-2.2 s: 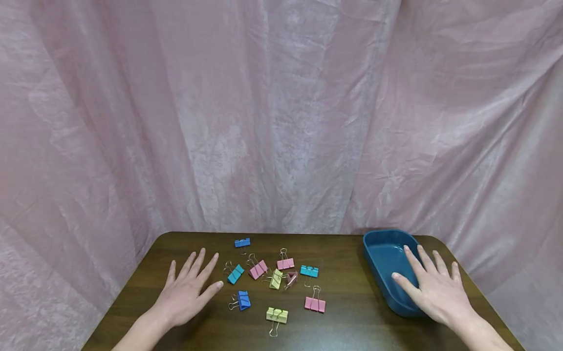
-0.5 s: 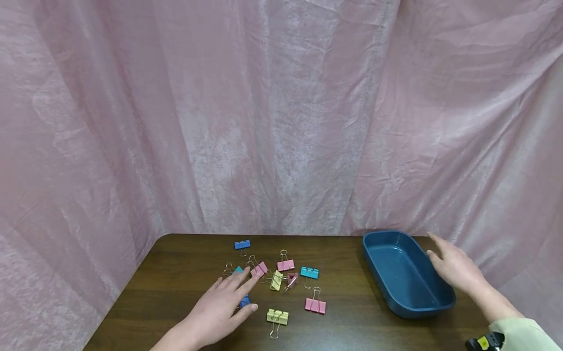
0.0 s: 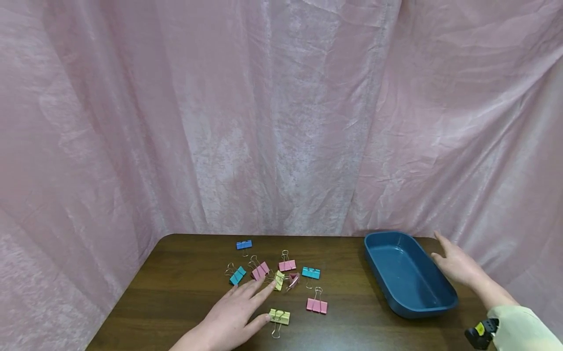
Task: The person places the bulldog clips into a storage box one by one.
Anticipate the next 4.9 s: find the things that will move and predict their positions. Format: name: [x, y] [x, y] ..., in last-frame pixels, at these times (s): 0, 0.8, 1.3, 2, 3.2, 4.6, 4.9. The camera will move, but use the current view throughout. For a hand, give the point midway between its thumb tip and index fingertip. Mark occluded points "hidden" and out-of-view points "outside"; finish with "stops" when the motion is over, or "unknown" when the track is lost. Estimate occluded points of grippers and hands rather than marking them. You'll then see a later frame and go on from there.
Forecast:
blue plastic storage box: [409, 274] [409, 274] [408, 273] [401, 273] [393, 281] stops
left hand: [271, 297] [291, 312] [301, 318] [307, 322] [307, 318] [303, 315] [303, 314]
right hand: [429, 240] [427, 247] [422, 253] [419, 257] [411, 263] stops

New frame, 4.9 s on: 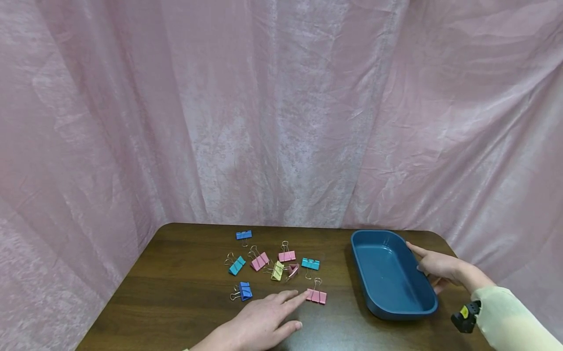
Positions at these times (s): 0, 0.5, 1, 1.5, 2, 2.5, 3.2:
left hand: [303, 305] [303, 305] [300, 294] [285, 272] [279, 274] stops

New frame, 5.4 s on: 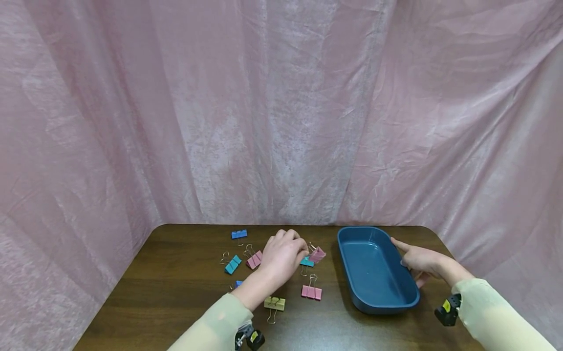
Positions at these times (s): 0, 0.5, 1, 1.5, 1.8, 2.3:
pink bulldog clip: [318, 254] [330, 254] [344, 255] [354, 257] [357, 258] [360, 275]
left hand: [304, 252] [318, 250] [331, 250] [342, 250] [346, 251] [355, 257]

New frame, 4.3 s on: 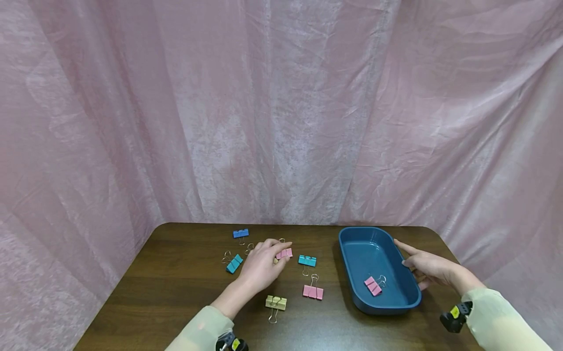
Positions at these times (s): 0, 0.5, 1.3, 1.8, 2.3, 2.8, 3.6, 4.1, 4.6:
left hand: [288, 249] [286, 251] [282, 254] [282, 254] [282, 266] [279, 270] [269, 283] [267, 289] [268, 292]

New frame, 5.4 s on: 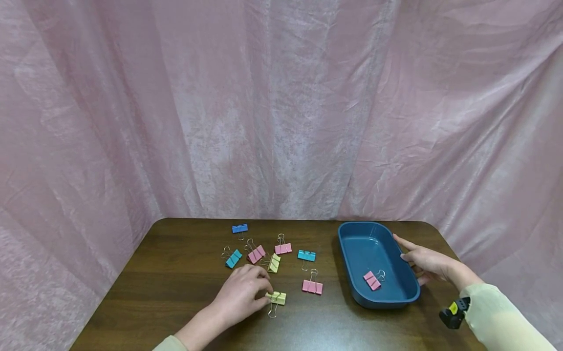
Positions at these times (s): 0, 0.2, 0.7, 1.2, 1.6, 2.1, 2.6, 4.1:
yellow bulldog clip: [276, 297] [276, 297] [276, 297] [277, 298] [274, 301] [280, 288] [290, 275] [325, 260]
left hand: [268, 295] [268, 297] [268, 298] [267, 296] [268, 290] [274, 279] [284, 266] [319, 251]

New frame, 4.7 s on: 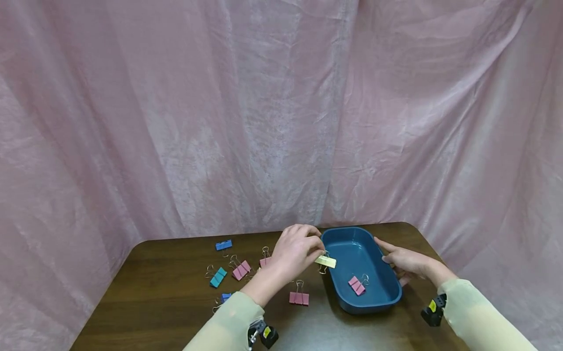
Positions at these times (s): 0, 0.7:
yellow bulldog clip: [325, 261] [337, 254]
left hand: [321, 251] [334, 243]

